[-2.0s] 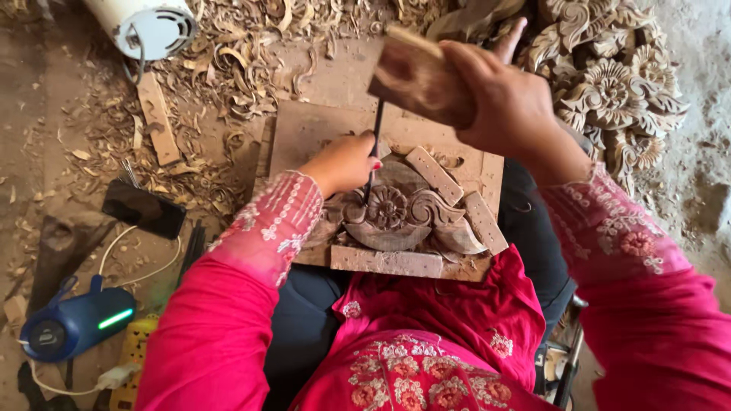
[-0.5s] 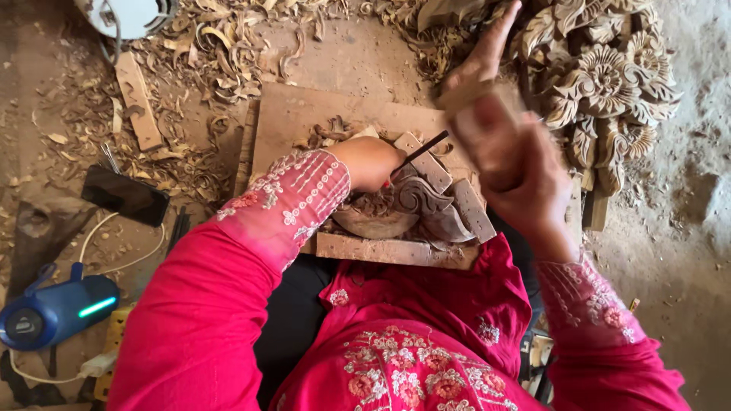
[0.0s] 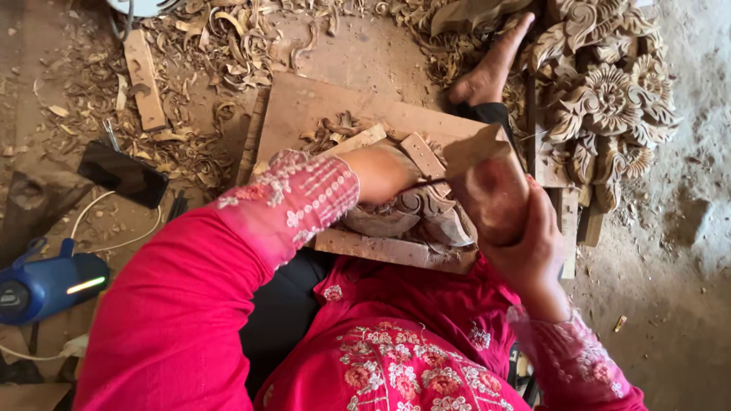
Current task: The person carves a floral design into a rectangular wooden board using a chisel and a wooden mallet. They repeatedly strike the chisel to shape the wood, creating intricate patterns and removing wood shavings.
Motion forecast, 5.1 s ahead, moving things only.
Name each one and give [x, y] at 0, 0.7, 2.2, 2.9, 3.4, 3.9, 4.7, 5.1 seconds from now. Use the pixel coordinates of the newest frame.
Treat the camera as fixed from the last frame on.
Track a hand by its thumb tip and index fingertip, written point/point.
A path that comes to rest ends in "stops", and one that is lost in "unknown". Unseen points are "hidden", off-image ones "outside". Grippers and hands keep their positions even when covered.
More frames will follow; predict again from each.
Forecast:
wooden block mallet: [491, 188] [501, 240] [441, 324] [400, 339] [480, 242] [472, 241] [585, 226] [575, 216]
thin dark metal chisel: [418, 185] [415, 222] [384, 261] [378, 269] [399, 271] [411, 218] [411, 216] [408, 211]
left hand: [392, 188]/[399, 185] [435, 225]/[429, 225] [402, 270]/[400, 273] [383, 279]/[386, 282] [400, 268]/[390, 267] [444, 238]/[431, 233] [442, 230]/[430, 229] [436, 218]/[427, 218]
right hand: [485, 220]/[547, 178] [478, 285]/[551, 218] [442, 356]/[460, 333] [425, 362]/[452, 358] [469, 283]/[522, 228] [461, 284]/[505, 225] [511, 273]/[619, 250] [497, 259]/[601, 240]

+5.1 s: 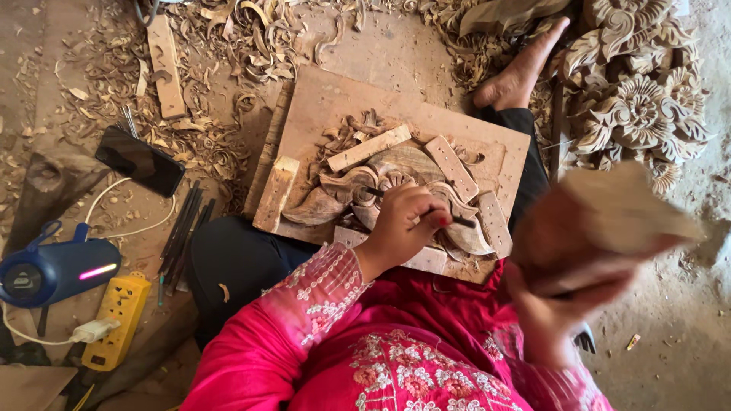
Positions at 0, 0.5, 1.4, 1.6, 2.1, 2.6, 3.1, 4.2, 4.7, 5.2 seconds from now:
wooden block mallet: [594, 228] [584, 207] [517, 159] [581, 143] [506, 110] [490, 109] [519, 49] [352, 70] [486, 241] [501, 245]
thin dark metal chisel: [423, 210] [429, 205] [431, 168] [432, 144] [409, 143] [403, 145] [397, 121] [345, 140] [412, 256] [432, 240]
left hand: [452, 220]/[441, 219] [464, 216]/[451, 216] [446, 159]/[444, 164] [445, 148]/[445, 146] [403, 160]/[404, 147] [402, 158]/[397, 147] [393, 149]/[385, 137] [357, 145]/[347, 139] [425, 267]/[431, 256] [447, 249]/[430, 242]
right hand: [508, 266]/[619, 256] [516, 252]/[631, 244] [508, 202]/[586, 161] [519, 198]/[632, 158] [503, 157]/[572, 105] [497, 147]/[560, 88] [484, 119]/[561, 43] [402, 129]/[384, 36] [476, 278]/[525, 225] [486, 288]/[546, 234]

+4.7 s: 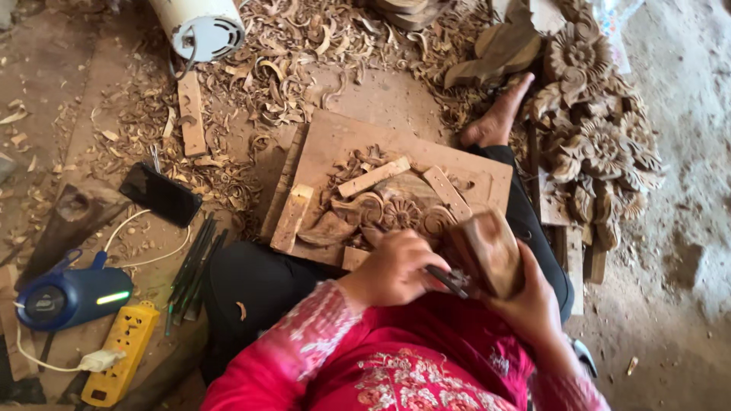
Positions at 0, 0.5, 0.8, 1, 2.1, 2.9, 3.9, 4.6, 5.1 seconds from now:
wooden block mallet: [487, 256] [500, 261] [548, 266] [597, 299] [507, 223] [495, 175] [502, 252] [478, 252] [479, 257]
thin dark metal chisel: [423, 265] [439, 252] [421, 235] [421, 236] [418, 204] [424, 176] [356, 204] [330, 178] [347, 169]
left hand: [435, 274]/[440, 264] [453, 258]/[437, 255] [452, 247]/[436, 249] [448, 241]/[434, 245] [464, 204]/[447, 209] [439, 170]/[433, 177] [373, 214]/[353, 203] [347, 186]/[344, 184] [356, 185]/[351, 179]
right hand: [481, 291]/[520, 239] [491, 303]/[540, 248] [517, 312]/[594, 255] [504, 328]/[538, 275] [509, 262]/[556, 194] [502, 197]/[537, 135] [492, 294]/[532, 230] [465, 298]/[518, 239] [469, 301]/[517, 245]

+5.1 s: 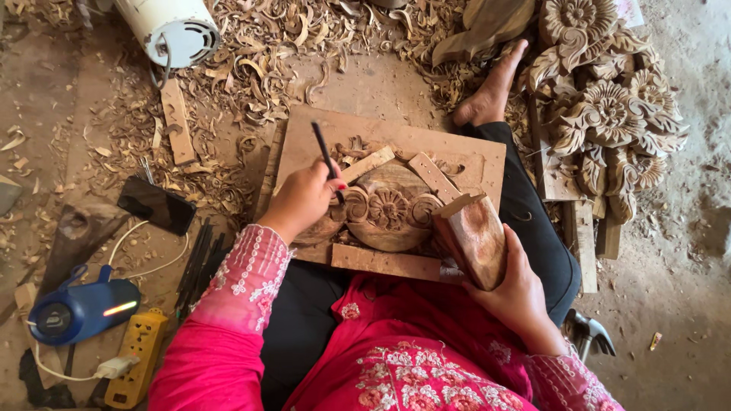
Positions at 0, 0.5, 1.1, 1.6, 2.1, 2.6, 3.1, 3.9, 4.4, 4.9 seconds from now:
wooden block mallet: [473, 240] [529, 162] [476, 72] [422, 92] [497, 80] [471, 139] [478, 206] [544, 198] [508, 196] [457, 192]
thin dark metal chisel: [329, 164] [376, 160] [378, 148] [371, 148] [380, 157] [398, 166] [356, 207] [397, 214] [392, 205] [387, 186]
left hand: [340, 179]/[334, 174] [367, 182]/[364, 174] [377, 177]/[366, 163] [375, 177]/[364, 166] [373, 185]/[368, 174] [365, 198]/[371, 185] [359, 212]/[369, 202] [413, 206]/[408, 213] [407, 196]/[404, 201] [390, 182]/[390, 184]
right hand: [466, 284]/[510, 224] [487, 215]/[566, 166] [471, 115]/[510, 74] [469, 109]/[498, 48] [464, 140]/[523, 74] [466, 195]/[507, 130] [481, 252]/[513, 190] [503, 245]/[561, 181] [486, 237]/[513, 184] [465, 219]/[485, 152]

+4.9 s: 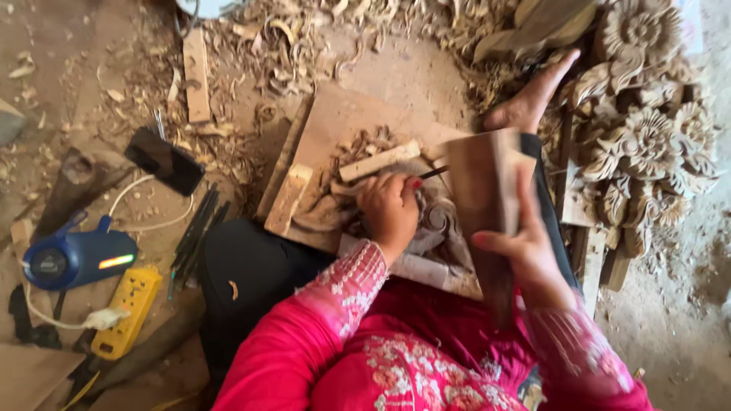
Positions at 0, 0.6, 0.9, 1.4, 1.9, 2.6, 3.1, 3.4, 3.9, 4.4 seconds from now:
wooden block mallet: [484, 205] [479, 189] [566, 154] [484, 185] [567, 144] [474, 191] [534, 185] [458, 207] [528, 208] [529, 240]
thin dark metal chisel: [409, 183] [408, 184] [409, 182] [401, 182] [394, 180] [390, 194] [374, 198] [378, 199] [375, 209] [372, 223]
left hand: [412, 180]/[412, 182] [415, 179]/[413, 182] [412, 179]/[412, 180] [403, 178]/[403, 178] [399, 182]/[401, 182] [396, 187]/[395, 189] [388, 191]/[386, 193] [388, 193]/[388, 195] [389, 202]/[387, 201] [388, 218]/[386, 221]
right hand: [487, 235]/[523, 168] [509, 214]/[517, 159] [542, 189]/[546, 147] [492, 213]/[502, 132] [542, 184]/[534, 152] [486, 229]/[513, 155] [506, 239]/[532, 163] [467, 250]/[495, 178] [498, 258]/[520, 197] [471, 287]/[524, 221]

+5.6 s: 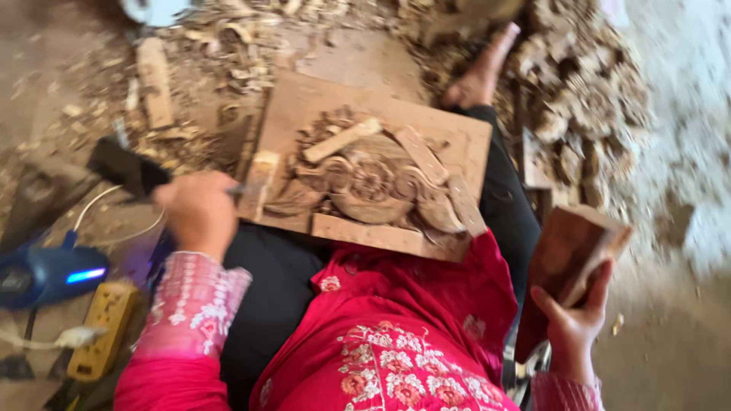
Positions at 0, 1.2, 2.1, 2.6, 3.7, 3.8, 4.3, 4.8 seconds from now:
wooden block mallet: [569, 268] [589, 278] [698, 360] [567, 308] [682, 405] [541, 301] [559, 321] [655, 376]
dark metal gouge chisel: [223, 190] [520, 242] [509, 249] [480, 242] [475, 248] [468, 242] stops
left hand: [232, 184]/[237, 184] [547, 249]/[529, 252] [532, 258]/[515, 258] [520, 264]/[502, 262] [498, 265]/[485, 261] [498, 262]/[482, 256] [491, 268]/[476, 261] [488, 263]/[475, 260]
right hand: [535, 292]/[606, 260] [556, 303]/[633, 279] [631, 368]/[689, 331] [553, 357]/[617, 325] [572, 356]/[633, 319] [539, 343]/[604, 307] [539, 353]/[598, 310] [557, 341]/[617, 298]

